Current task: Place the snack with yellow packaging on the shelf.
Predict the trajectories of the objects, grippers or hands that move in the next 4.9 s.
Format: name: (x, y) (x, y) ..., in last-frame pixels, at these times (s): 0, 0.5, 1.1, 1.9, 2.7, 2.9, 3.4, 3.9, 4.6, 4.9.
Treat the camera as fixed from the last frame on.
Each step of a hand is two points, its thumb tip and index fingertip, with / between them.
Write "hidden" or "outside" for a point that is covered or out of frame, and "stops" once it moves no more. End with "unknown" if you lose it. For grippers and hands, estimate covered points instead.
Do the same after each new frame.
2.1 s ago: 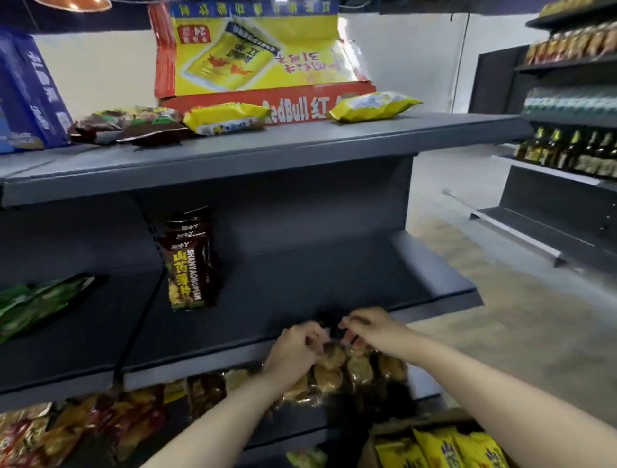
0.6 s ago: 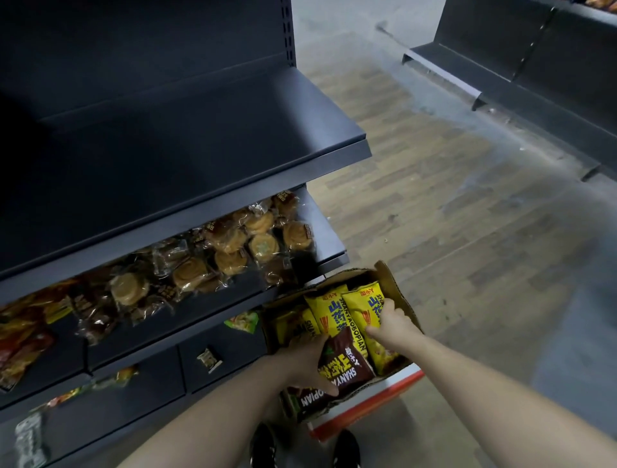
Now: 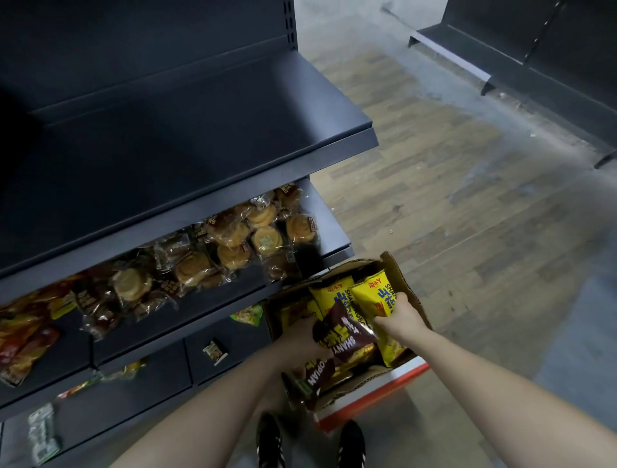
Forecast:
brown snack bag: (341, 335) (335, 304) (334, 278) (289, 207) (32, 208) outside outside outside outside outside
yellow snack bag: (382, 311) (372, 306) (367, 292) (331, 206) (4, 185) outside outside outside outside outside
left hand: (333, 354)/(329, 327) (335, 290)/(330, 282) (338, 245)/(333, 253) (319, 240)/(286, 173) outside outside outside outside outside outside
right hand: (373, 318)/(392, 303) (359, 299)/(359, 288) (346, 265)/(322, 279) (306, 169)/(290, 180) outside/(20, 165) outside outside outside outside outside

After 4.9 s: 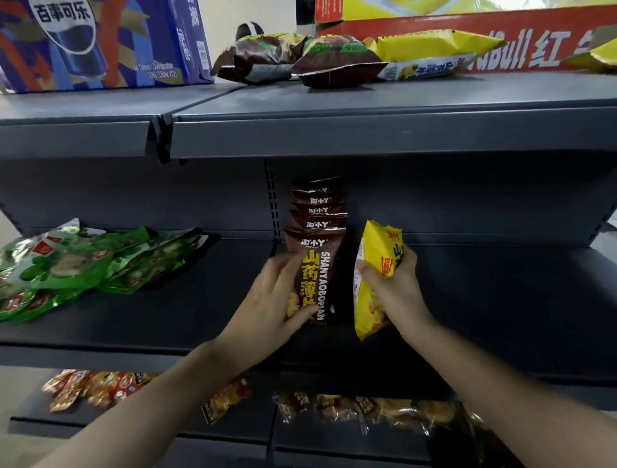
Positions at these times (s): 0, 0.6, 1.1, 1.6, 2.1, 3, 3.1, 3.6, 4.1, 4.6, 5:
yellow snack bag: (377, 279) (398, 242) (362, 219) (358, 217) (355, 218) (350, 221) stops
left hand: (322, 306)/(307, 243) (403, 278)/(376, 227) (364, 233)/(341, 209) (369, 235)/(343, 215) (377, 266)/(354, 237) outside outside outside outside outside outside
right hand: (358, 259)/(392, 239) (389, 248)/(400, 228) (363, 233)/(368, 222) (361, 229)/(368, 225) (372, 236)/(376, 233) outside outside outside outside outside outside

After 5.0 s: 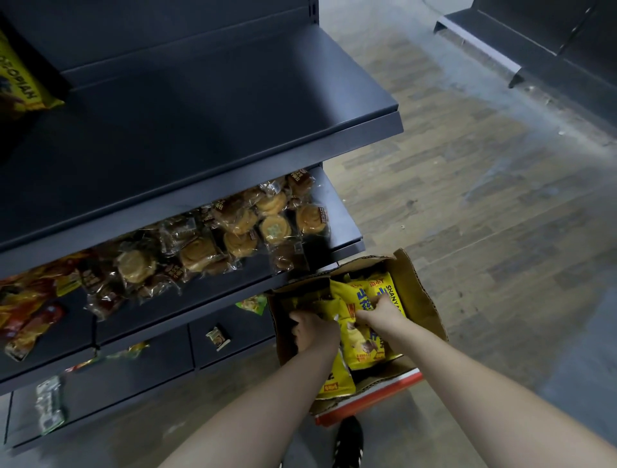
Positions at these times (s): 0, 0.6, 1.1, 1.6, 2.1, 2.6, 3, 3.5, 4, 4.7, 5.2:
yellow snack bag: (330, 347) (340, 331) (349, 289) (273, 174) (4, 113) outside outside outside outside outside outside
yellow snack bag: (358, 323) (380, 322) (401, 293) (334, 178) (141, 115) (49, 82) (39, 41) (56, 60) (52, 49) (1, 79) (17, 83)
left hand: (331, 318)/(301, 318) (357, 291)/(354, 298) (354, 229)/(364, 249) (242, 82)/(252, 94) (64, 142)/(61, 77) outside (8, 82)/outside (37, 101)/outside (30, 105)/outside (26, 130)/outside (39, 120)/outside
right hand: (354, 314)/(368, 301) (362, 302)/(358, 308) (381, 268)/(352, 277) (298, 147)/(272, 154) (73, 41)/(82, 86) outside/(3, 73) outside/(9, 42) (3, 41)/(20, 58) (4, 40)/(21, 42) outside outside/(4, 72)

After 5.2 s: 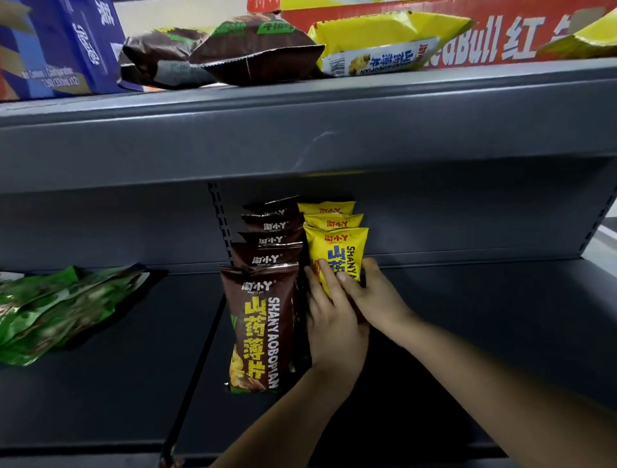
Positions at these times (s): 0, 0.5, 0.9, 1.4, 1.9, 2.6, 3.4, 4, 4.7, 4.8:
yellow snack bag: (338, 264) (338, 263) (340, 266) (338, 262) (334, 261) (321, 264) stops
left hand: (364, 307)/(317, 262) (342, 287)/(308, 261) (363, 308)/(309, 261) (339, 290)/(305, 261) (354, 303)/(326, 264) outside outside outside outside outside
right hand: (337, 270)/(345, 262) (329, 278)/(340, 264) (352, 246)/(351, 267) (338, 291)/(348, 291) (373, 298)/(374, 284) outside outside outside outside outside

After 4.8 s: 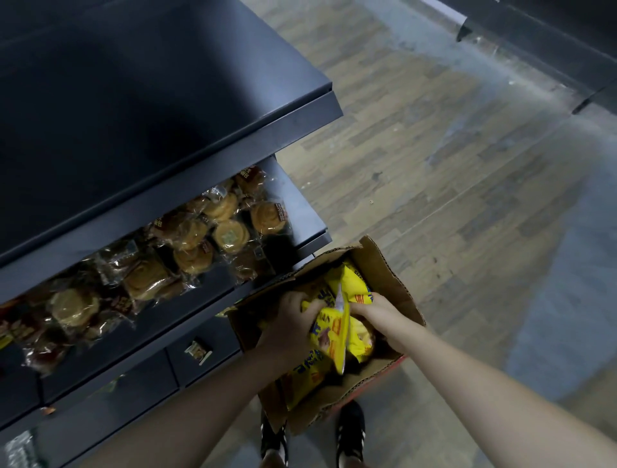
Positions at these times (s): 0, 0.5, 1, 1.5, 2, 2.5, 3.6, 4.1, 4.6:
yellow snack bag: (328, 333) (314, 338) (306, 347) (308, 322) (309, 296) (210, 237) outside outside outside
yellow snack bag: (358, 313) (351, 312) (356, 320) (350, 325) (350, 301) (296, 219) outside outside outside
left hand: (324, 334)/(325, 301) (331, 325)/(315, 302) (316, 333)/(313, 330) (322, 285)/(336, 291) (316, 234)/(332, 261) (190, 149)/(221, 146) outside outside outside
right hand: (340, 308)/(340, 307) (345, 322)/(368, 290) (355, 325)/(361, 307) (338, 280)/(323, 301) (309, 274)/(303, 282) (233, 176)/(229, 176) outside outside outside

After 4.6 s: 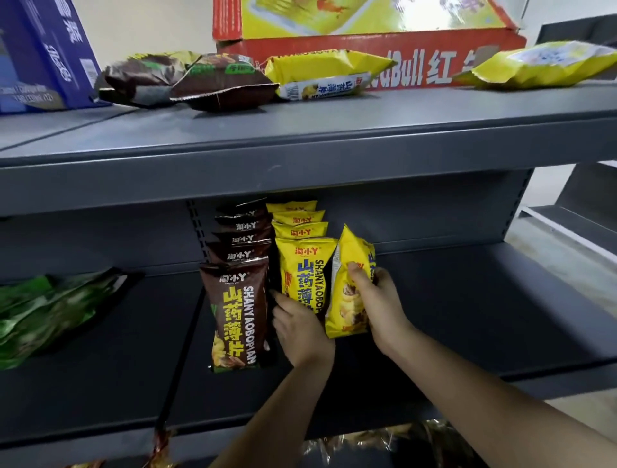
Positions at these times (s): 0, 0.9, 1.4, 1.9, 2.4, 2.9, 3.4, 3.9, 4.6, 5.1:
yellow snack bag: (305, 278) (305, 247) (305, 247) (305, 247) (305, 247) (305, 247) (305, 247) (305, 247) (305, 247) hidden
yellow snack bag: (350, 284) (342, 290) (320, 299) (313, 296) (312, 298) (311, 293) (307, 292) (304, 290) (289, 292) (289, 292)
left hand: (325, 321)/(268, 292) (351, 331)/(303, 272) (324, 337)/(289, 276) (335, 332)/(274, 283) (332, 345)/(274, 287) (323, 341)/(275, 285) (314, 339)/(277, 283) (312, 339)/(270, 297) (426, 402)/(438, 373) outside
right hand: (349, 262)/(353, 266) (321, 287)/(346, 264) (300, 301)/(321, 280) (296, 276)/(307, 260) (290, 317)/(296, 287) (288, 307)/(294, 280) (293, 331)/(289, 294) (304, 328)/(311, 296) (451, 387)/(437, 366) outside

